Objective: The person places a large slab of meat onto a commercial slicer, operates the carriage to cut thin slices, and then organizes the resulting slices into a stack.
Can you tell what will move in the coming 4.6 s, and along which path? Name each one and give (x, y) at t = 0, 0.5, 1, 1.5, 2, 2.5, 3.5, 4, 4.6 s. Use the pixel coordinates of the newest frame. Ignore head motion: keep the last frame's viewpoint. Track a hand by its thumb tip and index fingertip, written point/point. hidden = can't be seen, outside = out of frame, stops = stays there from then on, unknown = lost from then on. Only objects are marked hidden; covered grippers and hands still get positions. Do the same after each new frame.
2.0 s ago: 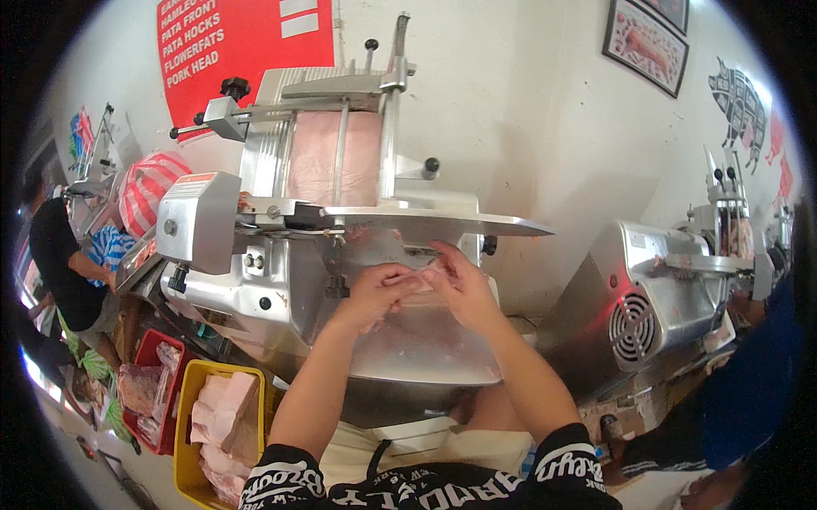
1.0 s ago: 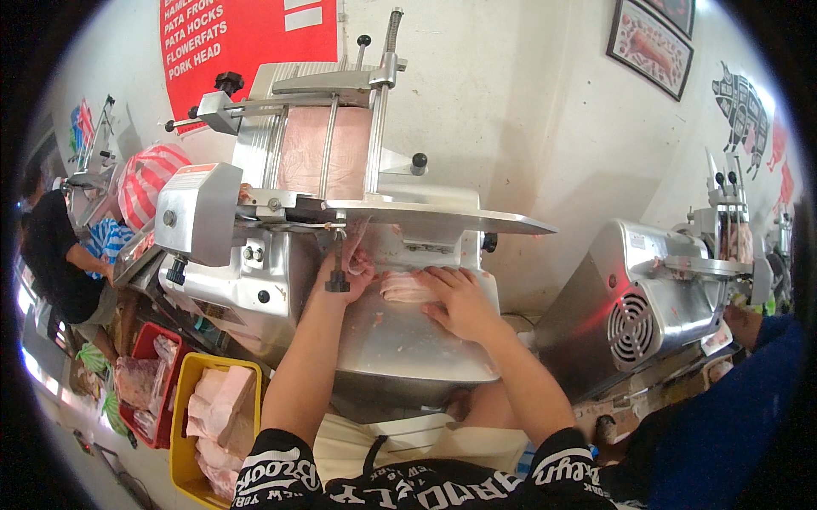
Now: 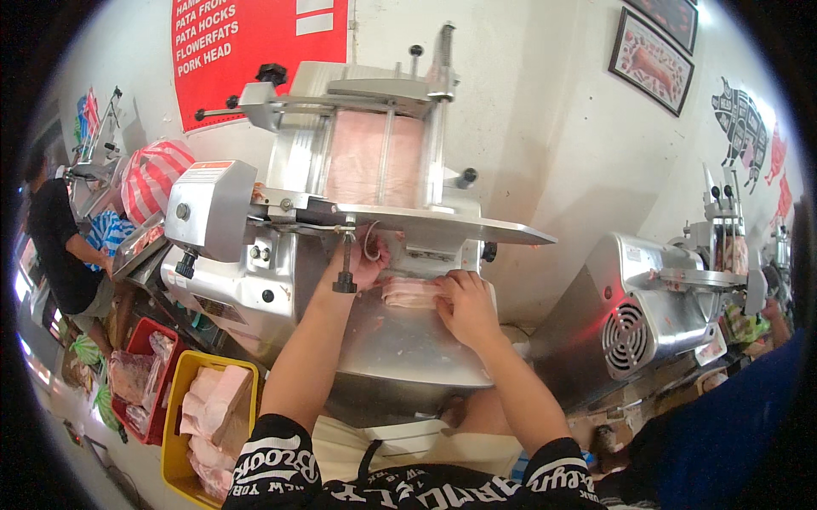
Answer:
thin pork slice: (371, 245) (428, 285) hidden hidden hidden hidden hidden hidden hidden
thin pork slice: hidden hidden hidden (362, 254) (426, 280) hidden hidden hidden hidden
thin pork slice: hidden hidden hidden hidden hidden hidden hidden (363, 252) (422, 277)
left hand: (366, 227)/(372, 229) (419, 272)/(422, 274) (362, 230)/(365, 230) (355, 237)/(362, 239) (403, 281)/(399, 275) (368, 226)/(371, 229) (367, 230)/(371, 226) (359, 236)/(366, 240) (391, 267)/(383, 255)
right hand: (440, 301)/(440, 283) (438, 281)/(441, 265) (440, 299)/(437, 283) (440, 300)/(441, 282) (463, 283)/(465, 267) (446, 292)/(446, 282) (439, 298)/(434, 280) (439, 299)/(436, 277) (460, 288)/(460, 272)

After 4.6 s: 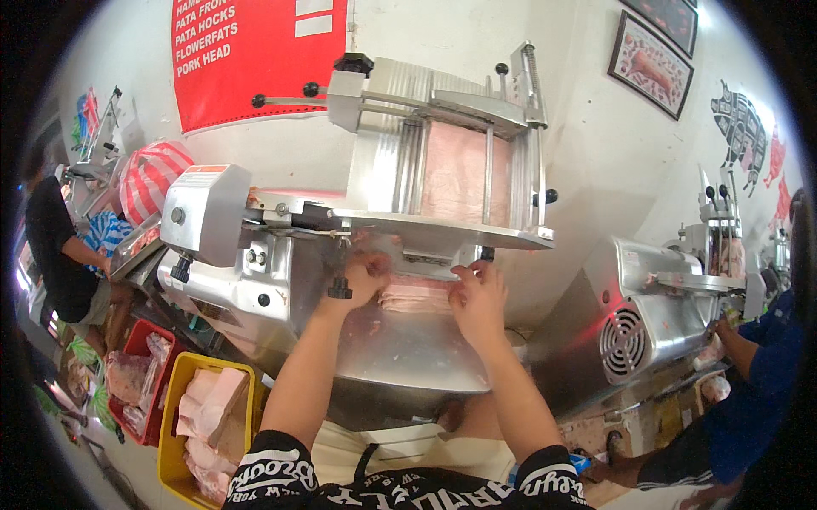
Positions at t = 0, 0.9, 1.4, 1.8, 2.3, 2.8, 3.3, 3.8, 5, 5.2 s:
thin pork slice: hidden hidden hidden (359, 260) (427, 280) hidden hidden hidden hidden hidden
left hand: (388, 270)/(380, 258) (416, 285)/(418, 282) (362, 233)/(365, 233) (357, 236)/(363, 243) (413, 283)/(408, 274) (358, 232)/(364, 229) (393, 257)/(397, 257) (398, 257)/(393, 258) (314, 253)/(319, 251) (317, 243)/(324, 240)
right hand: (457, 292)/(457, 276) (433, 284)/(436, 269) (437, 299)/(436, 280) (436, 303)/(437, 282) (453, 284)/(456, 270) (428, 316)/(421, 279) (442, 287)/(447, 257) (462, 278)/(462, 251) (312, 308)/(314, 270) (310, 294)/(327, 227)

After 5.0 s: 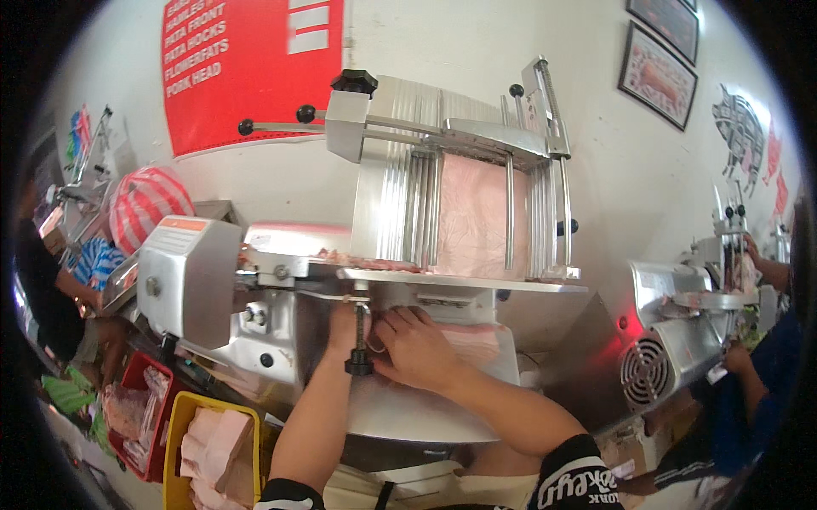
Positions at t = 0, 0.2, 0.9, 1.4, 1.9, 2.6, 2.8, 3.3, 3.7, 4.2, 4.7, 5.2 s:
bunch of pork slices: (374, 337) (379, 330) (372, 326) (374, 328) (370, 338) (378, 329) (383, 330) (371, 337) (371, 334) (371, 318) (366, 307) (374, 319)
left hand: (363, 295)/(366, 292) (369, 286)/(374, 282) (358, 283)/(371, 285) (348, 283)/(364, 285) (364, 280)/(378, 281) (354, 278)/(364, 280) (367, 277)/(377, 274) (358, 288)/(369, 286) (353, 282)/(359, 284) (355, 281)/(364, 276) (349, 277)/(359, 271) (355, 280)/(362, 277)
right hand: (379, 363)/(379, 321) (377, 349)/(399, 276) (389, 349)/(384, 331) (373, 349)/(392, 290) (382, 346)/(378, 309) (389, 325)/(396, 284) (390, 325)/(399, 280) (385, 337)/(379, 323) (388, 354)/(384, 343) (374, 321)/(377, 290) (372, 341)/(374, 334) (385, 325)/(387, 287)

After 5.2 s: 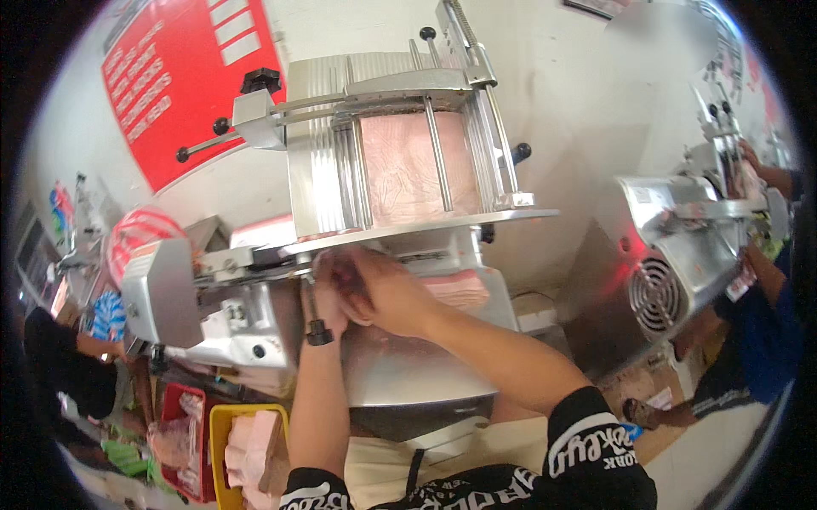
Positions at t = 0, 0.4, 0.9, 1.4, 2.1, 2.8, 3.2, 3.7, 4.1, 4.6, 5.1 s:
bunch of pork slices: (350, 291) (352, 288) (377, 292) (358, 277) (367, 273) (359, 278) (356, 279) (357, 282) (363, 279) (355, 309) (357, 297)
left hand: (327, 257)/(334, 252) (335, 250)/(342, 245) (349, 257)/(358, 262) (342, 245)/(346, 241) (351, 249)/(349, 242) (349, 246)/(345, 238) (349, 249)/(340, 241) (344, 248)/(331, 240) (349, 248)/(343, 241) (338, 258)/(339, 257) (337, 259)/(336, 254)
right hand: (355, 294)/(347, 256) (359, 295)/(347, 264) (381, 321)/(377, 311) (370, 288)/(354, 251) (391, 306)/(379, 288) (366, 298)/(356, 264) (373, 305)/(364, 291) (370, 301)/(356, 258) (363, 301)/(351, 264) (367, 333)/(360, 316) (355, 310)/(351, 248)

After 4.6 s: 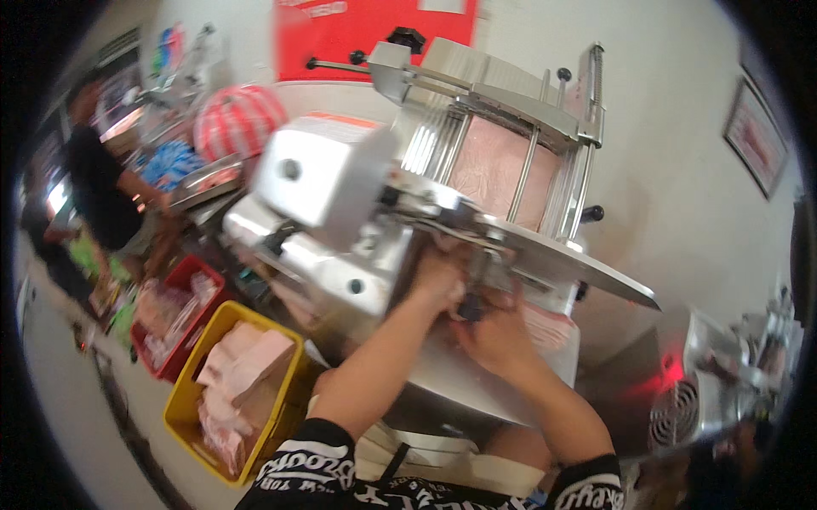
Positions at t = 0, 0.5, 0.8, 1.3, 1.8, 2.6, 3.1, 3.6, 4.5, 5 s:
stack of pork belly slices: (546, 328) (546, 328) (546, 328) (546, 328) (522, 324) (539, 318) (549, 319) stops
bunch of pork slices: (460, 296) (469, 287) (456, 295) (466, 285) (505, 342) hidden hidden hidden hidden hidden
bunch of curled pork slices: hidden hidden hidden hidden (469, 241) (462, 280) (474, 274) (464, 274) (467, 272) (459, 287)
left hand: (472, 242)/(469, 242) (465, 242)/(465, 237) (457, 240)/(465, 237) (456, 234)/(459, 231) (459, 229)/(467, 229) (474, 235)/(480, 238) (469, 235)/(479, 239) (466, 237)/(476, 239) (464, 236)/(471, 236) (450, 232)/(470, 238)
right hand: (461, 323)/(462, 305) (466, 298)/(498, 243) (455, 311)/(474, 259) (477, 315)/(491, 286) (523, 355)/(554, 323) (508, 330)/(511, 293) (473, 313)/(473, 298) (468, 306)/(475, 275) (459, 299)/(481, 251) (468, 316)/(467, 300)

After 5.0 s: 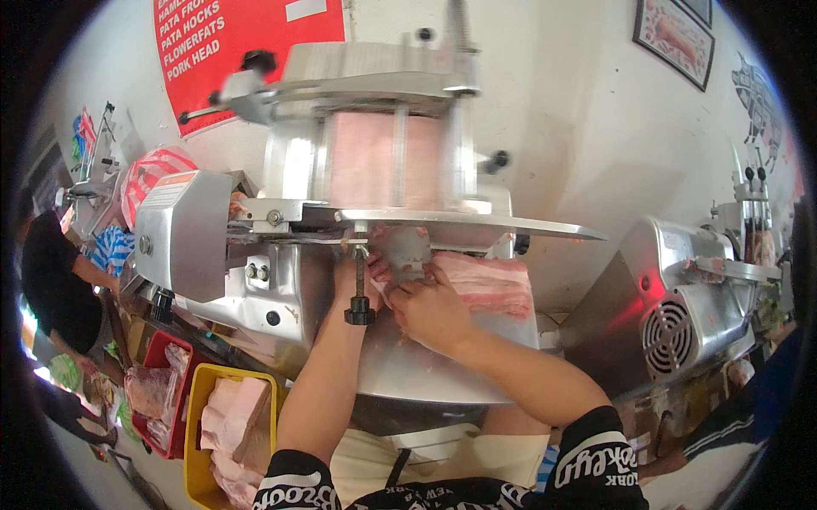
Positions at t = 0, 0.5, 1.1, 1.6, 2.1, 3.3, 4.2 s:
bunch of curled pork slices: (383, 283) (382, 272) (383, 278) (391, 275) (386, 266) (367, 256) (366, 258)
left hand: (358, 232)/(380, 230) (363, 229)/(377, 227) (371, 230)/(387, 229) (367, 232)/(379, 232) (370, 228)/(384, 231) (349, 230)/(360, 221) (343, 225)/(357, 218)
right hand: (400, 310)/(393, 293) (394, 270)/(399, 229) (398, 287)/(396, 278) (395, 276)/(398, 229) (397, 281)/(389, 242) (508, 218)/(502, 223) (509, 222)/(506, 219)

